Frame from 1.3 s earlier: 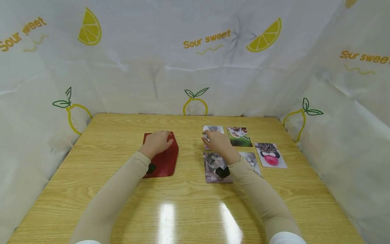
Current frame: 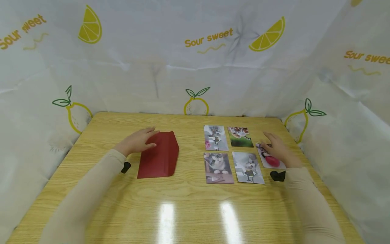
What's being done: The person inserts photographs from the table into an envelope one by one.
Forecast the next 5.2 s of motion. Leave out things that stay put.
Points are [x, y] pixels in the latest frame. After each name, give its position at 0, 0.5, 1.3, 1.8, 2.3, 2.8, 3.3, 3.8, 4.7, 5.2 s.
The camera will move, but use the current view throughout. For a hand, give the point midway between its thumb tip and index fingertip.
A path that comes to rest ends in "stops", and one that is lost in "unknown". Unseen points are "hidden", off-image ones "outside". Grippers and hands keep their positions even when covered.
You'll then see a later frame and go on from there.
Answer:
red envelope: [158, 155] [158, 155] [159, 155] [161, 155] [163, 155] [171, 155] [179, 155] [180, 155] hidden hidden
left hand: [161, 139] [161, 145] [161, 154] unknown
right hand: [267, 138] [273, 151] unknown

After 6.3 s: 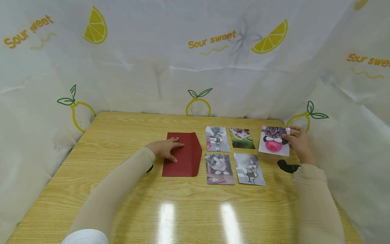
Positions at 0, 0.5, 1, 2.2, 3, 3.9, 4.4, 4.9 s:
photo of tabby cat with pink ball: [275, 141] [257, 130] [225, 139] [202, 158] [201, 159] stops
right hand: [290, 130] [274, 119] [240, 127] [216, 146] [214, 148] stops

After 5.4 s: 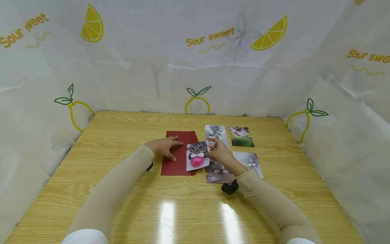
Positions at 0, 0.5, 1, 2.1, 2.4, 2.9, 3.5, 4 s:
photo of tabby cat with pink ball: [198, 156] [197, 155] [195, 154] [193, 153] [192, 153] [190, 152] stops
right hand: [211, 146] [209, 146] [206, 144] [202, 146] [201, 146] [197, 147] [193, 148] [193, 149]

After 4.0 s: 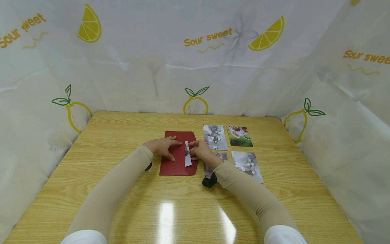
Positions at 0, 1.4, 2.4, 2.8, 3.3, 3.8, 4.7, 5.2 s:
right hand: [191, 149] [190, 152] [191, 151] [202, 140] [234, 134] [259, 144] [258, 156] [258, 159]

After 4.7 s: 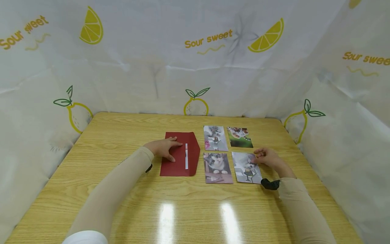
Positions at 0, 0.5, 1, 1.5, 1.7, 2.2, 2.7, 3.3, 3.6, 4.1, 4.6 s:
photo of gray cat with wine glass: [247, 167] [247, 167] [247, 167] [249, 164] [251, 163] [249, 152] [238, 147] [216, 145] [209, 150] [206, 153] [202, 155]
right hand: [258, 157] [258, 160] [260, 160] [264, 153] [266, 150] [264, 143] [252, 138] [232, 138] [224, 141] [219, 144] [215, 146]

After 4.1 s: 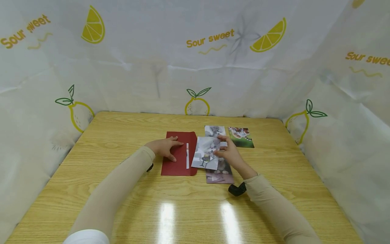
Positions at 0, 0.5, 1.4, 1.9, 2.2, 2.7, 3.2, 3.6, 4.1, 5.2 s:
photo of gray cat with wine glass: [207, 153] [203, 155] [198, 159] [198, 157] [197, 157] [195, 157] [194, 156] [194, 156] [193, 155] [191, 155]
right hand: [220, 144] [216, 146] [210, 150] [209, 149] [208, 148] [204, 147] [205, 145] [205, 147] [200, 146] [196, 147]

